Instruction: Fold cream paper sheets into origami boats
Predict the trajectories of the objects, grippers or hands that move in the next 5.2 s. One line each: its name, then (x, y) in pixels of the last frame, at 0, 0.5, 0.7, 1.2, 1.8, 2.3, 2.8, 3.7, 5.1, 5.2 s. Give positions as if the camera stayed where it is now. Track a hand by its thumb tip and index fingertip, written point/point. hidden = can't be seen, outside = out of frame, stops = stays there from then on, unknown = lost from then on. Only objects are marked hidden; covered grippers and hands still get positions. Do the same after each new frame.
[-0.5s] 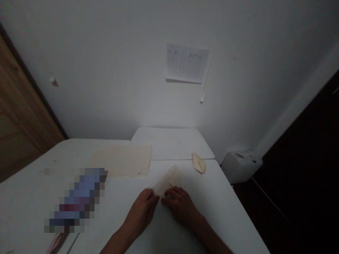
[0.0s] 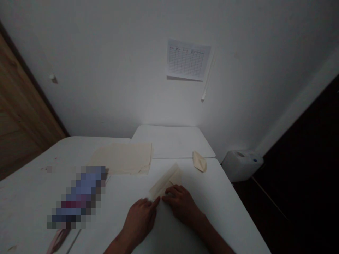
left hand: (151, 210)/(160, 200) (150, 210)/(157, 200) (150, 210)/(156, 200) (150, 210)/(156, 200) (150, 210)/(157, 199) (150, 210)/(158, 198) (154, 208)/(161, 191) (145, 199)/(153, 192) (174, 196)/(176, 190) (176, 196)/(178, 191)
right hand: (168, 201)/(162, 201) (166, 203)/(159, 200) (166, 202)/(160, 200) (174, 203)/(167, 199) (164, 205)/(158, 199) (172, 204)/(165, 198) (172, 204)/(166, 199) (187, 186)/(180, 184) (184, 179)/(181, 171) (184, 180)/(181, 170)

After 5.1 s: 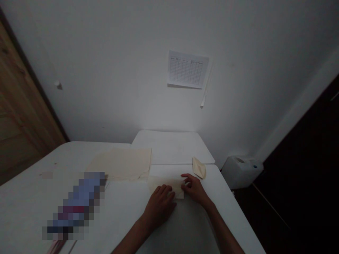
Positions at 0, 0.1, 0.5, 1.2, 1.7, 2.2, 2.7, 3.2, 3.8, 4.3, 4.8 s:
left hand: (173, 203)/(175, 197) (176, 203)/(177, 198) (179, 200)/(179, 201) (177, 192)/(176, 195) (177, 191)/(176, 193) (174, 195)/(179, 197) (173, 200)/(180, 198) (172, 202)/(177, 202) stops
right hand: (183, 186)/(181, 177) (183, 187)/(181, 176) (183, 189)/(181, 174) (190, 194)/(185, 189) (187, 199)/(179, 191) (187, 199)/(178, 191) (186, 200)/(176, 192) (186, 199)/(180, 191) (186, 199)/(179, 193) (187, 200)/(178, 192) (186, 193)/(183, 185)

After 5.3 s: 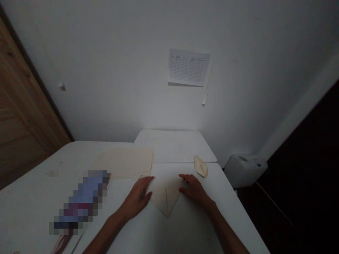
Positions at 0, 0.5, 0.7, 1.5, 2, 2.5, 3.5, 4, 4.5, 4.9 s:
left hand: (150, 191)/(154, 178) (154, 195)/(154, 190) (155, 194)/(154, 197) (165, 203)/(171, 193) (164, 203)/(171, 193) (154, 199)/(160, 190) (155, 192)/(158, 196) (159, 196)/(162, 195) (157, 201)/(170, 193) (155, 201)/(160, 194)
right hand: (181, 190)/(179, 176) (182, 189)/(180, 189) (184, 189)/(180, 189) (185, 192)/(180, 190) (180, 195)/(176, 193) (178, 194)/(174, 193) (181, 193)/(177, 192) (178, 194)/(179, 196) (176, 195)/(167, 189) (186, 194)/(180, 187)

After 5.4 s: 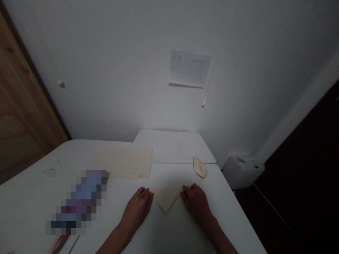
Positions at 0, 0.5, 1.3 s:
partly folded cream paper sheet: (167, 196) (166, 197) (171, 178)
left hand: (152, 195)/(153, 196) (152, 193)/(157, 189) (157, 183)/(159, 185)
right hand: (183, 192)/(182, 189) (178, 193)/(177, 187) (184, 179)/(185, 182)

